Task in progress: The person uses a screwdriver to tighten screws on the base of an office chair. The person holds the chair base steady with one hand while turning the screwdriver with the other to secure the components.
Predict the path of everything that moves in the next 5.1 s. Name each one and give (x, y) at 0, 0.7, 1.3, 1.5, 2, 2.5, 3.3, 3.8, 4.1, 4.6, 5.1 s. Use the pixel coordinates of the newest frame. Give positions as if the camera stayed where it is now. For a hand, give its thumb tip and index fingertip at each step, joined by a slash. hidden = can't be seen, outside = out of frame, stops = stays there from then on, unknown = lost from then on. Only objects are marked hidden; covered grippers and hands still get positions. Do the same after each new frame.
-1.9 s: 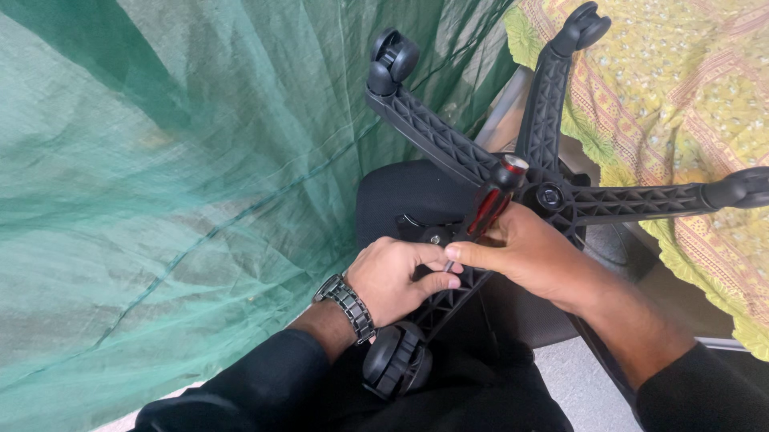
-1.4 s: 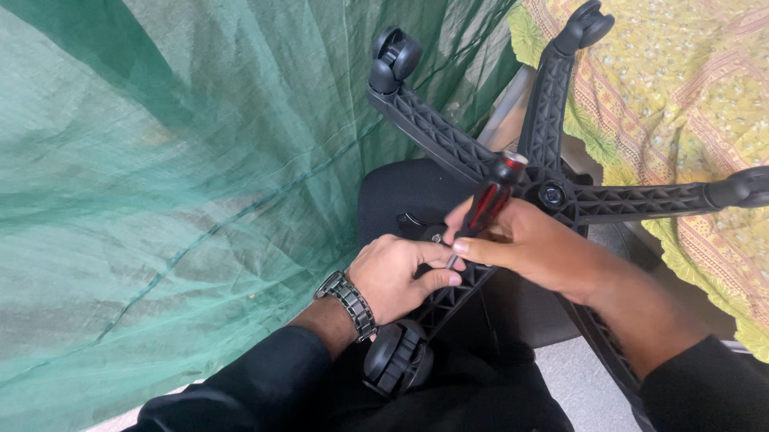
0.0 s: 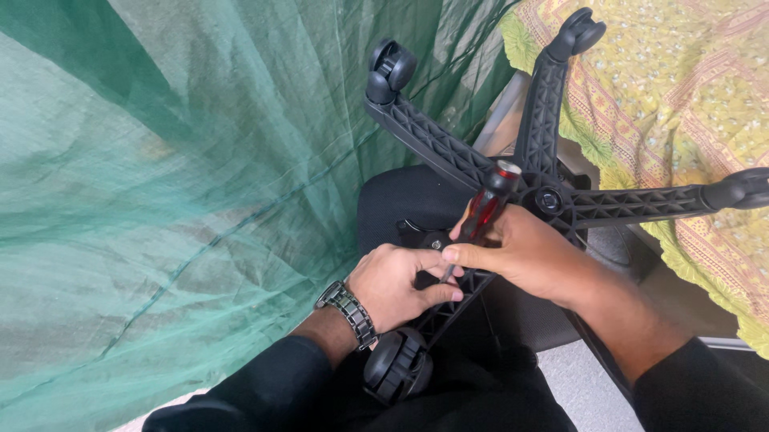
red and black screwdriver: (481, 218) (480, 220) (474, 224) (476, 218) (468, 213) (454, 211) (450, 212) (445, 219) (445, 212) (451, 200) (446, 201)
black office chair with five-leg wheeled base: (548, 202) (549, 206) (549, 211) (551, 205) (543, 204) (525, 215) (526, 217) (532, 216) (528, 215) stops
left hand: (459, 295)/(455, 277) (453, 293)/(454, 276) (444, 289)/(439, 275) (443, 285)/(443, 268) (425, 276)/(429, 265) (404, 274)/(410, 262) (399, 268)/(407, 259) (405, 269)/(409, 262) (404, 273)/(409, 265) (411, 270)/(412, 264) (411, 269)/(416, 263)
right hand: (452, 253)/(455, 240) (457, 255)/(452, 240) (452, 258)/(443, 242) (455, 251)/(443, 232) (440, 249)/(441, 235) (422, 239)/(413, 231) (414, 236)/(407, 228) (423, 255)/(438, 245) (411, 238)/(428, 230) (420, 230)/(413, 202) (416, 233)/(410, 217)

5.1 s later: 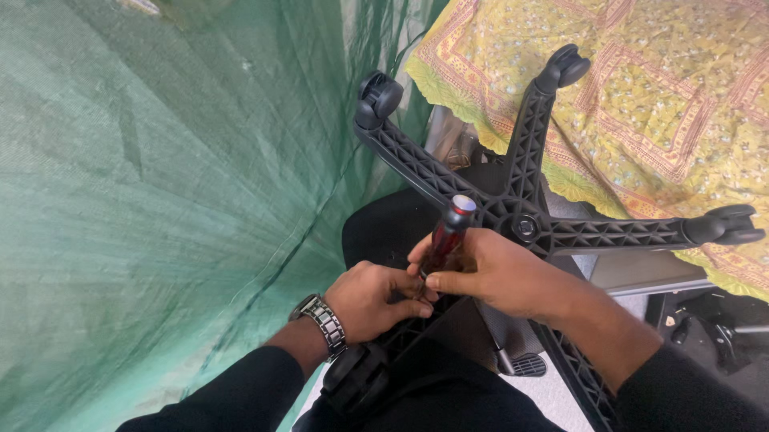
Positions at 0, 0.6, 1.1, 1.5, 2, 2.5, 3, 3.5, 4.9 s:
red and black screwdriver: (446, 242) (454, 248) (495, 227) (502, 239) (501, 247) (490, 239) (484, 241) (478, 237) (497, 240)
black office chair with five-leg wheeled base: (524, 226) (525, 223) (516, 219) (513, 214) (515, 209) (517, 211) (519, 210) (525, 213) (513, 210)
left hand: (430, 313)/(431, 302) (431, 312)/(432, 302) (428, 316)/(432, 290) (454, 306)/(457, 280) (451, 295)/(453, 282) (451, 294)/(456, 282) (451, 295)/(450, 284) (455, 294)/(455, 280) (455, 294)/(457, 280)
right hand: (428, 284)/(415, 266) (430, 288)/(448, 270) (481, 250)/(469, 234) (483, 267)/(472, 250) (475, 279)/(466, 261) (467, 272)/(456, 256) (458, 270)/(465, 261) (450, 272)/(459, 259) (466, 268)/(481, 263)

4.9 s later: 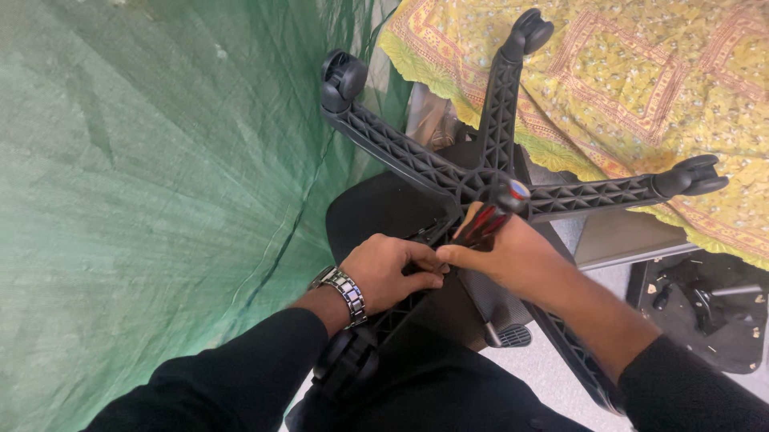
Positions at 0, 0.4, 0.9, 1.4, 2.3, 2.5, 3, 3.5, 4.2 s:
red and black screwdriver: (481, 226) (477, 226) (465, 216) (473, 221) (478, 220) (484, 223) (479, 220) (478, 220) (472, 214)
right hand: (450, 256)/(466, 250) (449, 253)/(469, 244) (439, 250)/(425, 228) (443, 251)/(455, 242) (451, 253)/(436, 223) (454, 255)/(480, 247) (449, 249)/(450, 233) (451, 248)/(438, 226) (446, 246)/(434, 220)

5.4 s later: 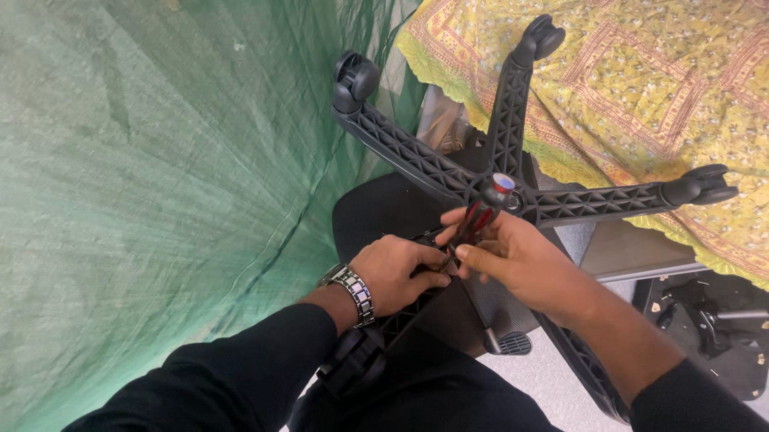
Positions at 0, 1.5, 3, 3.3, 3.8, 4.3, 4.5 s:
right hand: (457, 256)/(446, 230) (453, 256)/(437, 230) (459, 259)/(445, 234) (458, 257)/(451, 233) (461, 256)/(453, 241) (453, 252)/(457, 244) (469, 255)/(452, 232)

